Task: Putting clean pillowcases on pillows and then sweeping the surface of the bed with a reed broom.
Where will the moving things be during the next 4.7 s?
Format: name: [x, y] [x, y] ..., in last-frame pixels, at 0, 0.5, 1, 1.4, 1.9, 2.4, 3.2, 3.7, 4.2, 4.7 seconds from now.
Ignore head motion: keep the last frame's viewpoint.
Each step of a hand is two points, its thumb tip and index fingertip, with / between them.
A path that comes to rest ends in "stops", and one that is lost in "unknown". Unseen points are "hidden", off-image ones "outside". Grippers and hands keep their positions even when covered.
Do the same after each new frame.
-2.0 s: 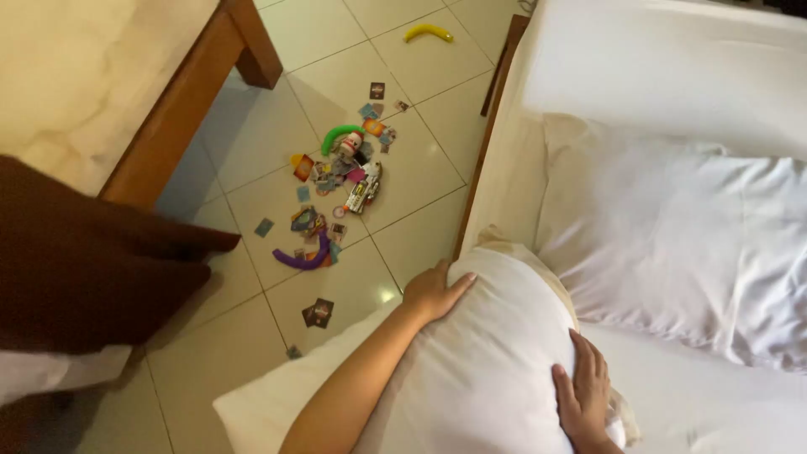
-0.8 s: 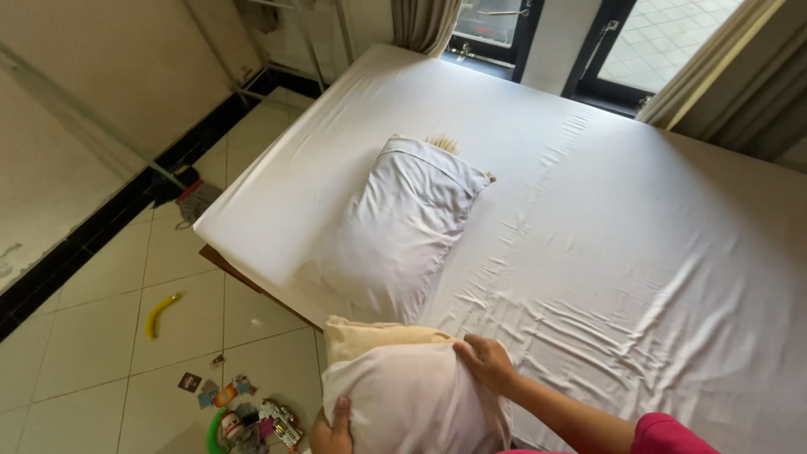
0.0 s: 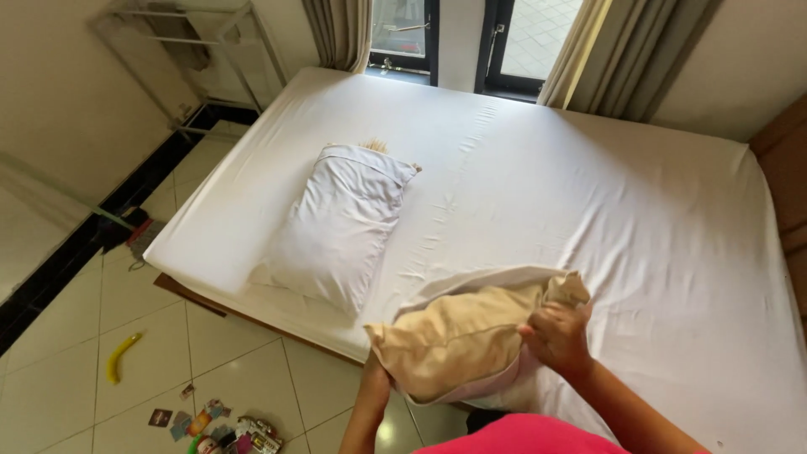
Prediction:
beige pillow in white pillowcase: [473, 347] [516, 322] [505, 290] [467, 275] [444, 238] [406, 197] [405, 182] [436, 178] [378, 173] [403, 201]
left hand: [376, 342]/[398, 343] [456, 320]/[458, 315] [421, 286]/[425, 283] [395, 219]/[402, 227] [370, 165]/[377, 169] [323, 150]/[332, 154] [354, 144]/[363, 152] [406, 158]/[414, 168] [401, 194]/[404, 170] [388, 189]/[391, 163]
right hand: [519, 324]/[539, 331] [587, 242]/[578, 250] [589, 286]/[565, 275] [544, 285]/[545, 284] [568, 261]/[561, 275] [562, 178]/[553, 178] [526, 172]/[521, 177] [406, 215]/[433, 198] [480, 178]/[482, 179] [497, 189]/[502, 192]

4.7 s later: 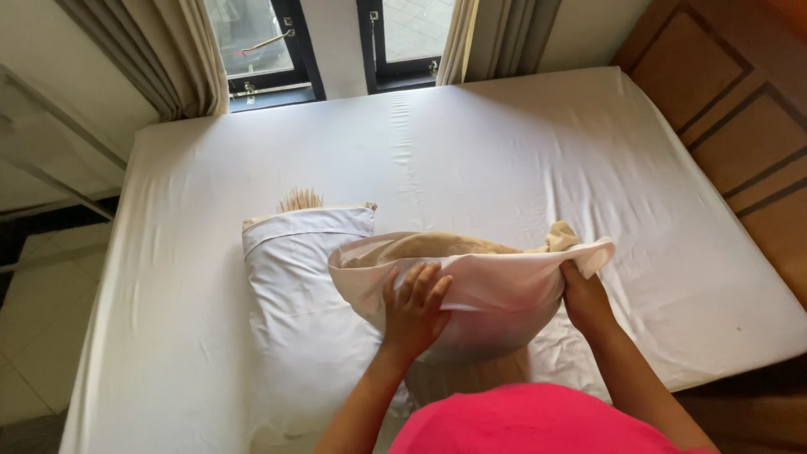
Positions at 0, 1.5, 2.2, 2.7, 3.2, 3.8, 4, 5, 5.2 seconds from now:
beige pillow in white pillowcase: [467, 309] [544, 295] [565, 316] [564, 319] [570, 321] [543, 313] [536, 319] [529, 311] [529, 311]
left hand: [448, 307]/[446, 278] [439, 268]/[443, 244] [487, 321]/[501, 290] [470, 315]/[471, 318] [477, 322]/[479, 326] [439, 237]/[432, 223] [589, 274]/[585, 262] [625, 285]/[615, 279] [621, 288]/[612, 282]
right hand: [568, 252]/[555, 244] [632, 236]/[624, 228] [642, 241]/[616, 251] [643, 276]/[627, 276] [656, 264]/[626, 249] [647, 270]/[622, 259] [615, 283]/[595, 270] [603, 264]/[598, 271] [604, 261]/[594, 262]

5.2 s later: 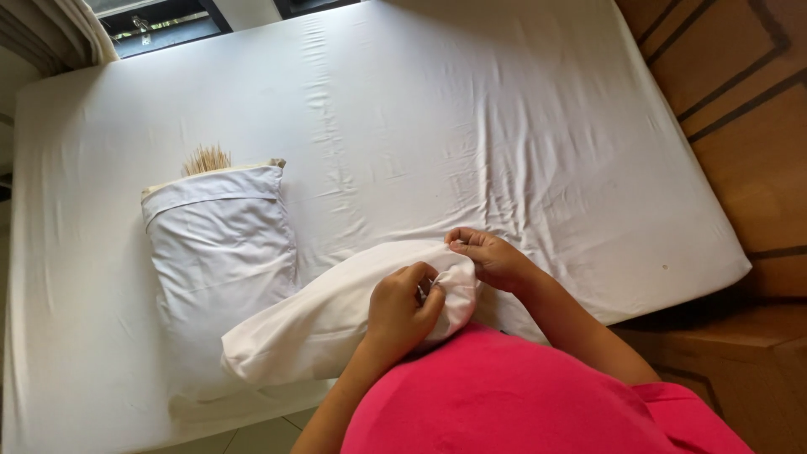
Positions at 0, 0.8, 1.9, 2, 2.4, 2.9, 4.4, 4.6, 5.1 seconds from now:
beige pillow in white pillowcase: [353, 313] [352, 319] [353, 316] [353, 319] [353, 319] [354, 319] [388, 316] [424, 283] [441, 266]
left hand: [438, 287]/[434, 279] [437, 274]/[438, 275] [441, 278]/[442, 274] [443, 279]/[449, 276] [441, 287]/[445, 284] [448, 287]/[449, 282] [394, 278]/[391, 279] [303, 279]/[293, 276] [290, 279]/[288, 265]
right hand: [453, 244]/[447, 245] [453, 283]/[459, 279] [455, 284]/[460, 279] [462, 281]/[465, 278] [467, 279]/[476, 278] [470, 288]/[468, 272] [496, 271]/[501, 267] [589, 214]/[590, 221] [617, 196]/[606, 209]

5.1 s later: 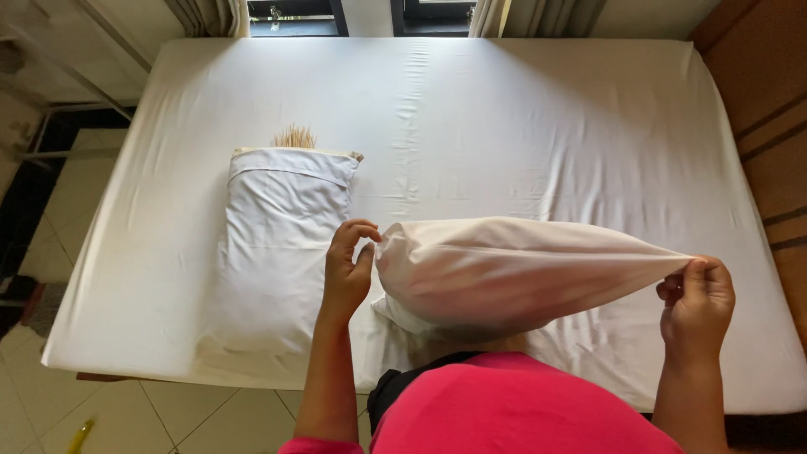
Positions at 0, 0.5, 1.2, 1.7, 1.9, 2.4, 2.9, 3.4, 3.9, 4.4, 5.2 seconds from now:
beige pillow in white pillowcase: [498, 280] [499, 276] [490, 286] [486, 277] [484, 276] [488, 282] [483, 282] [485, 277] [494, 286] [490, 289] [472, 276]
left hand: [369, 245]/[372, 232] [405, 255]/[402, 233] [365, 244]/[363, 247] [353, 231]/[356, 225] [367, 225]/[366, 211] [372, 240]/[374, 237] [368, 243]/[357, 231] [380, 222]/[382, 214] [412, 243]/[409, 235] [411, 252]/[401, 252] [363, 219]/[372, 232]
right hand: [701, 257]/[685, 267] [690, 261]/[676, 269] [694, 260]/[681, 266] [687, 259]/[671, 263] [684, 260]/[670, 264] [685, 266]/[669, 271] [683, 263]/[668, 267] [679, 264]/[661, 270] [679, 266]/[661, 272] [679, 263]/[662, 267] [673, 249]/[655, 245]

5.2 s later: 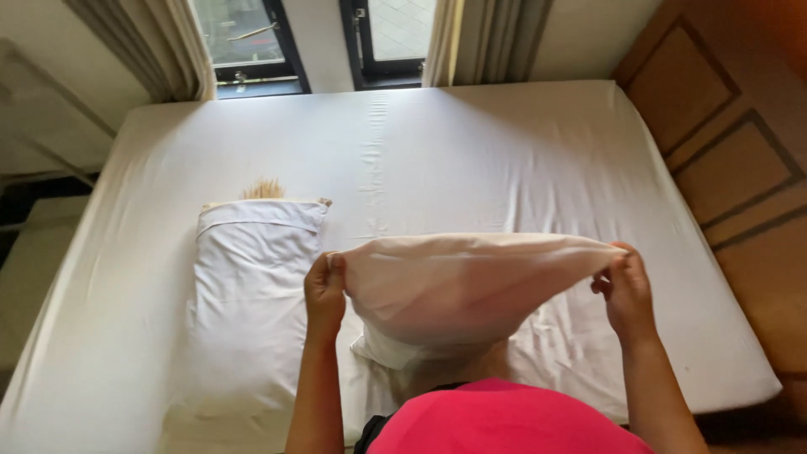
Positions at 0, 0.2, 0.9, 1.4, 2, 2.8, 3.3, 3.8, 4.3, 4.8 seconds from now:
beige pillow in white pillowcase: [448, 300] [418, 295] [435, 295] [434, 335] [433, 338] [443, 352] [499, 309] [595, 279] [656, 217] [645, 236]
left hand: [338, 256]/[349, 269] [263, 261]/[273, 265] [278, 241]/[292, 249] [281, 359]/[288, 371] [350, 342]/[345, 350] [379, 343]/[370, 323] [445, 315]/[447, 312] unknown
right hand: [620, 254]/[605, 253] [576, 264]/[568, 270] [640, 220]/[620, 236] [775, 310]/[754, 334] [513, 328]/[516, 340] [530, 318]/[531, 315] [577, 333]/[578, 330] [678, 291]/[675, 298] [722, 223]/[747, 220] [632, 291]/[619, 296]

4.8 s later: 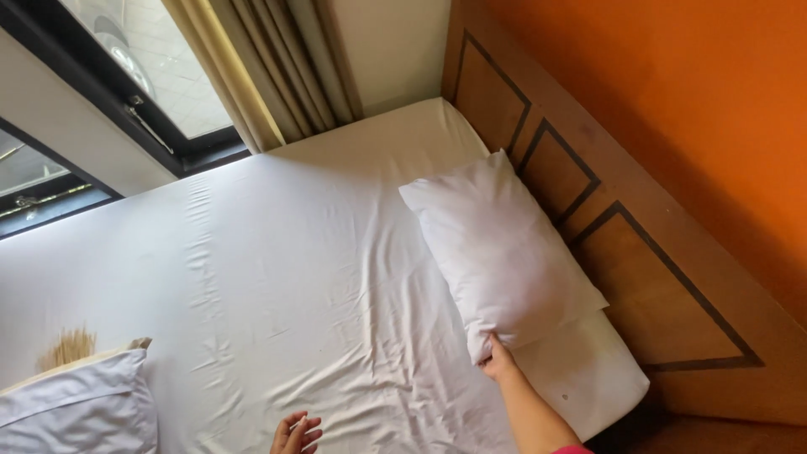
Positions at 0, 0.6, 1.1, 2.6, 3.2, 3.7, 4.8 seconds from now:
beige pillow in wrinkled white pillowcase: [82, 410] [82, 410] outside outside hidden hidden hidden
left hand: [304, 415]/[305, 410] [337, 382]/[343, 376] outside outside outside outside outside
right hand: [492, 328]/[486, 332] [523, 331]/[520, 337] [319, 380]/[317, 382] [189, 452]/[200, 445] outside outside outside

